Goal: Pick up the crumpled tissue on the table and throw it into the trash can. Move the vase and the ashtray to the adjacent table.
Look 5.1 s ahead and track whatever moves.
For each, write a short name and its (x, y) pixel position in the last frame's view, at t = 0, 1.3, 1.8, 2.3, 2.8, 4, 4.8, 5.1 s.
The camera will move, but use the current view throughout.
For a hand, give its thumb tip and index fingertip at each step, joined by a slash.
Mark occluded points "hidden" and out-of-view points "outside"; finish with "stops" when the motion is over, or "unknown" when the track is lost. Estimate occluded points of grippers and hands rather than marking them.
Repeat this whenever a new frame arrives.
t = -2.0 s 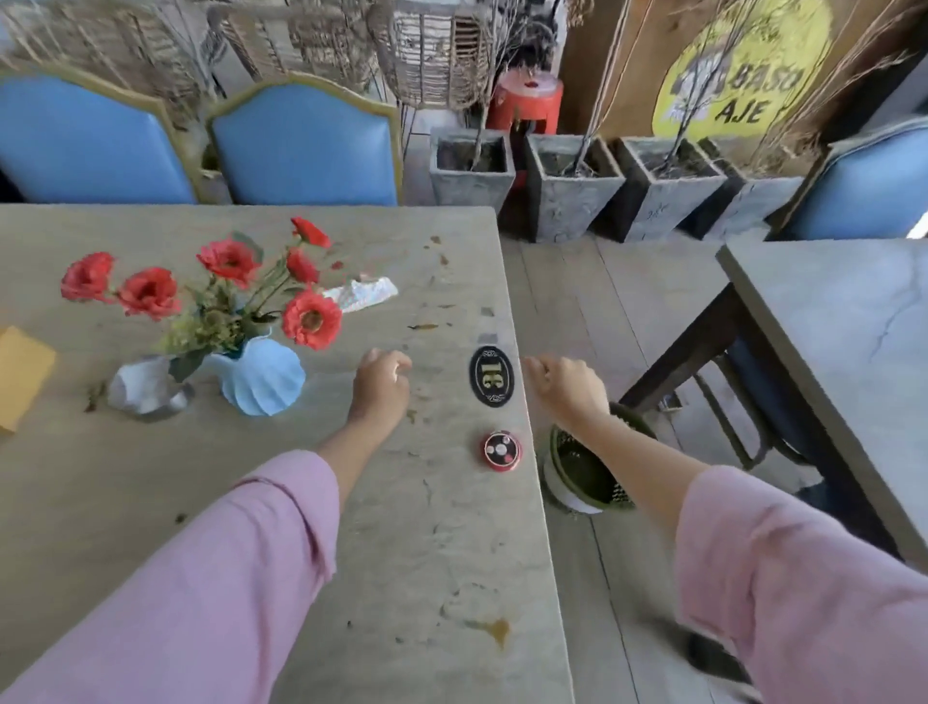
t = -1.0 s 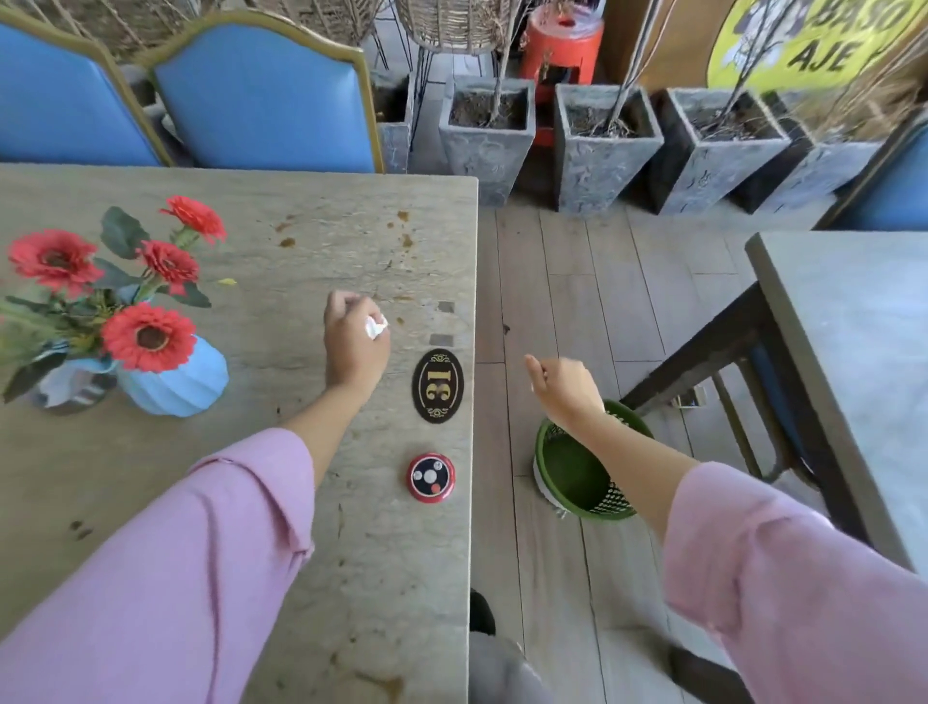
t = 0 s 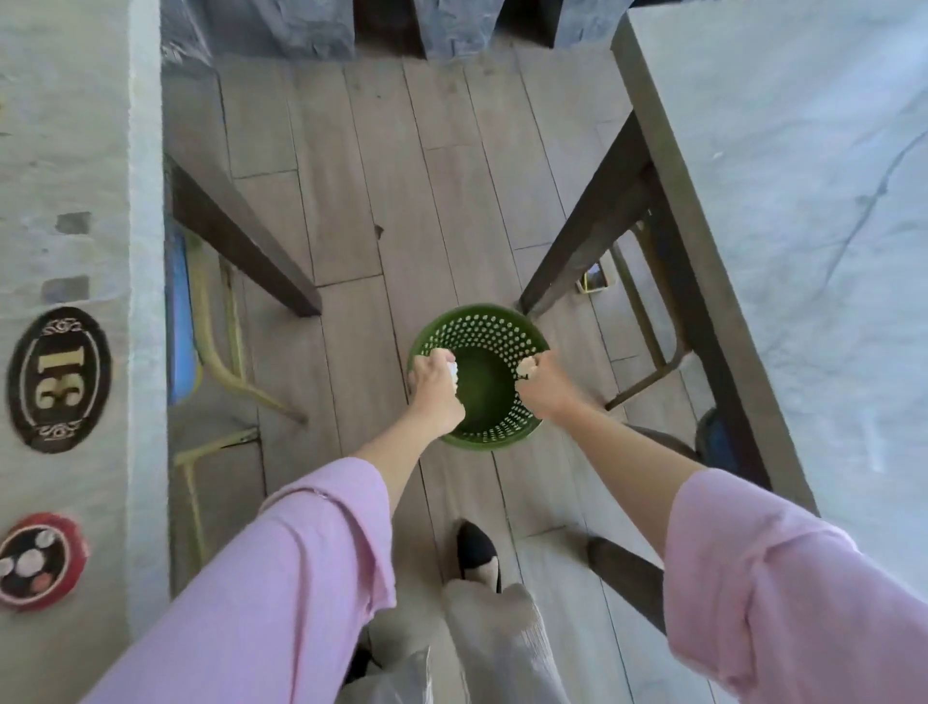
round metal ashtray: outside outside outside outside outside outside (794, 350) (846, 337)
left hand: (448, 410)/(449, 361) outside outside outside outside outside (848, 476)/(759, 268) (862, 421)/(856, 262)
right hand: (519, 382)/(534, 360) (97, 535)/(113, 421) outside outside outside outside outside outside

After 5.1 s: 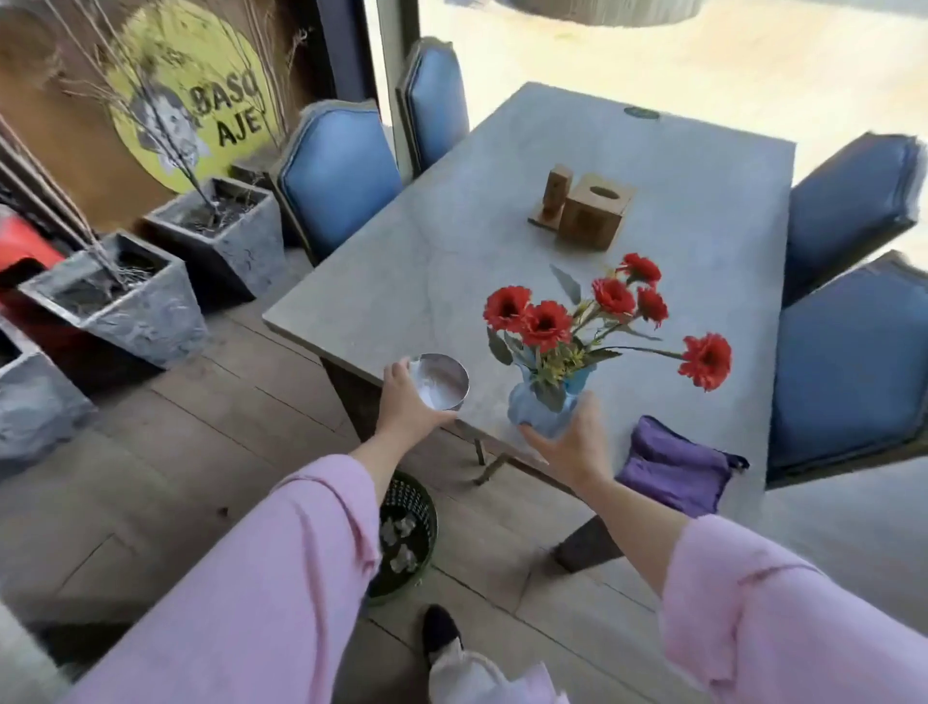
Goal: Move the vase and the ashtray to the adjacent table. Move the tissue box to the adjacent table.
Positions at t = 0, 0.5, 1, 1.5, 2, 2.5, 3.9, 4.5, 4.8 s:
blue vase with red flowers: (545, 402) (513, 391) stops
round metal ashtray: (439, 383) (426, 361) stops
left hand: (461, 411)/(412, 362) (443, 390)/(405, 340) (425, 409)/(375, 354) (417, 513)/(354, 463) outside unknown
right hand: (522, 427)/(564, 399) (488, 413)/(525, 383) (510, 432)/(570, 379) (577, 487)/(591, 449) outside/(448, 633) outside unknown

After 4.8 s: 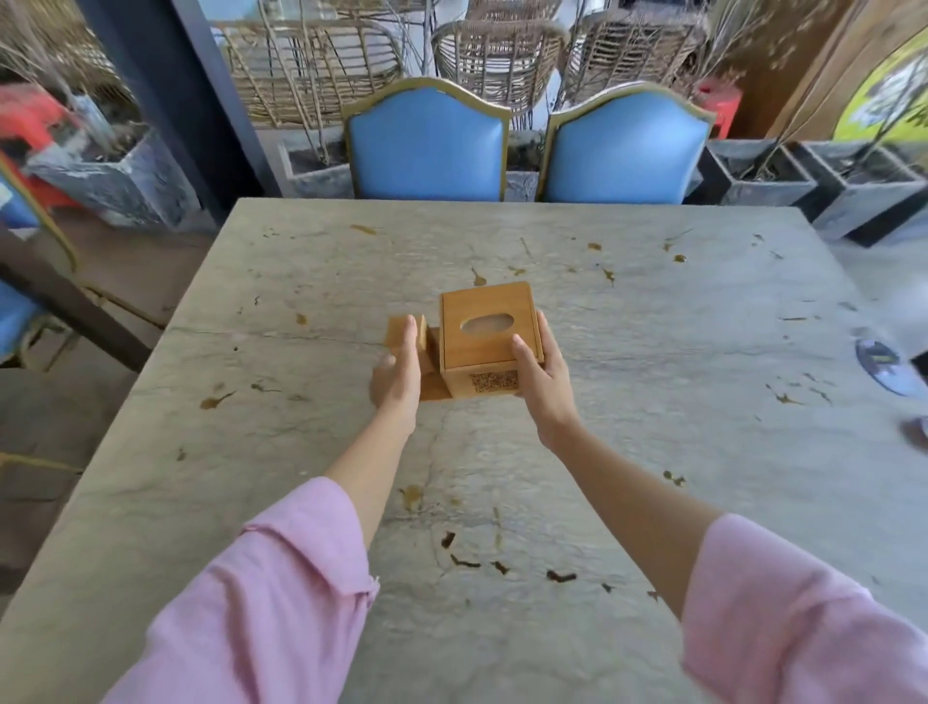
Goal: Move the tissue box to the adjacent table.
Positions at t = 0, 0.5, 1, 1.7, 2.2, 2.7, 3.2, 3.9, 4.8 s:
wooden tissue box: (480, 341) (784, 415) outside outside outside outside outside outside outside
left hand: (409, 317)/(405, 353) (762, 387)/(647, 390) outside outside outside outside outside outside outside
right hand: (513, 333)/(530, 305) outside outside outside outside outside outside outside outside

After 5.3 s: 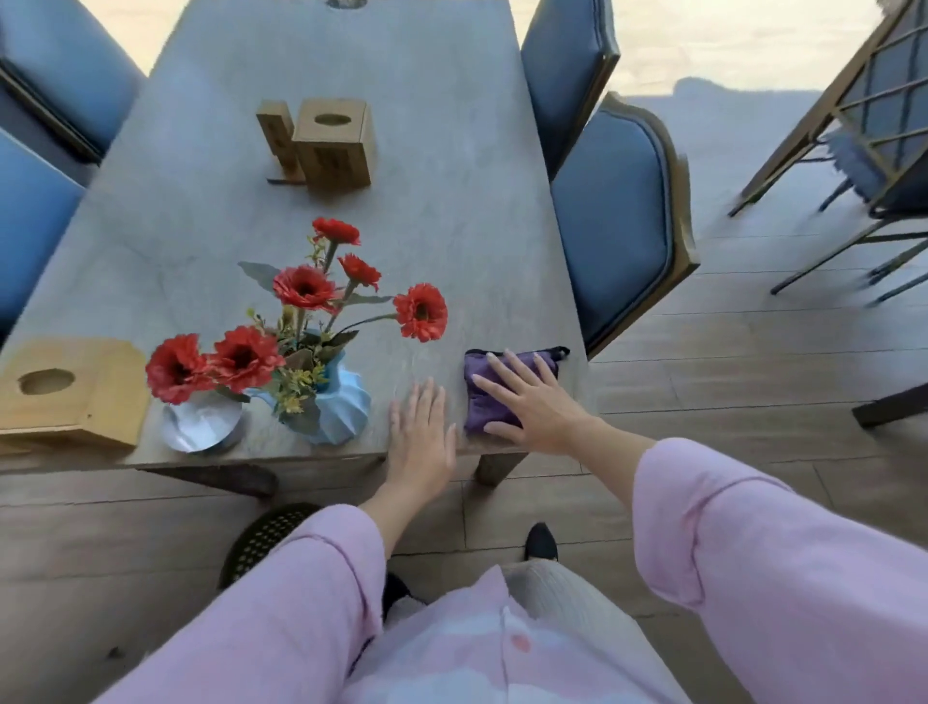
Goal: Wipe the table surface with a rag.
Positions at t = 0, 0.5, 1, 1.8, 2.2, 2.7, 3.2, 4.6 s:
purple rag: (510, 386) (500, 399) outside outside outside outside outside outside
left hand: (451, 423)/(437, 387) (429, 481)/(395, 455) outside outside outside outside outside outside
right hand: (486, 423)/(476, 374) (488, 424)/(469, 406) outside outside outside outside outside outside

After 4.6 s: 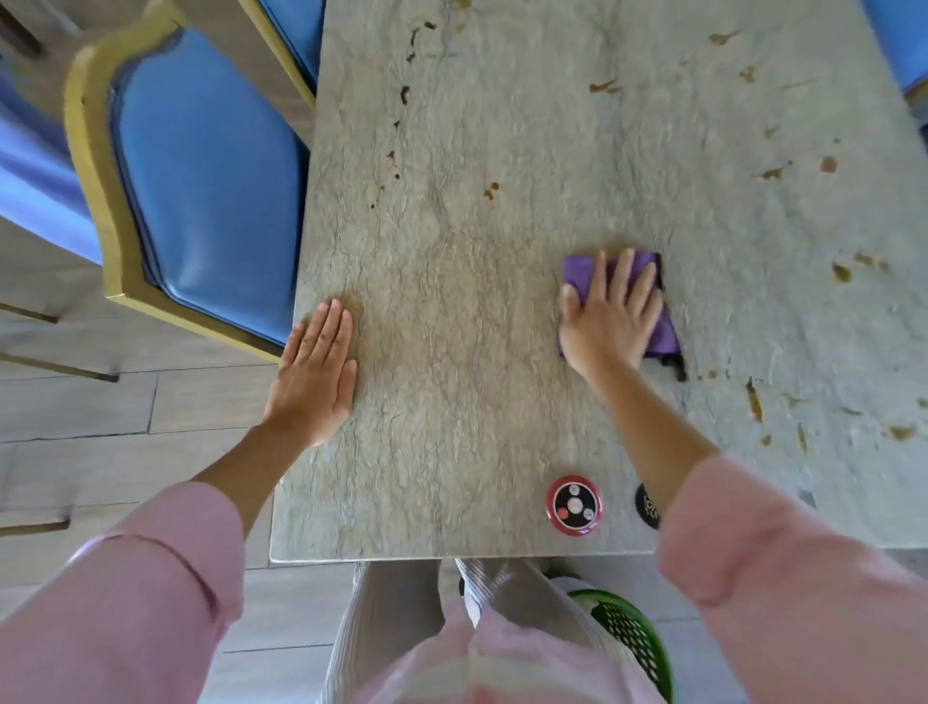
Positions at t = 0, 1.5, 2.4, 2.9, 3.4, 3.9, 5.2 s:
purple rag: (619, 306) (732, 452) (783, 320) (825, 354) (805, 425) (765, 445) (918, 476)
left hand: (349, 356)/(340, 311) (355, 356)/(338, 310) (350, 350)/(339, 308) (548, 349)/(517, 306) (596, 356)/(556, 314) (599, 358)/(558, 314) (610, 351)/(570, 312)
right hand: (574, 288)/(607, 260) (682, 442)/(700, 404) (734, 305)/(757, 275) (776, 349)/(779, 313) (769, 437)/(751, 390) (728, 478)/(717, 427) (875, 501)/(850, 448)

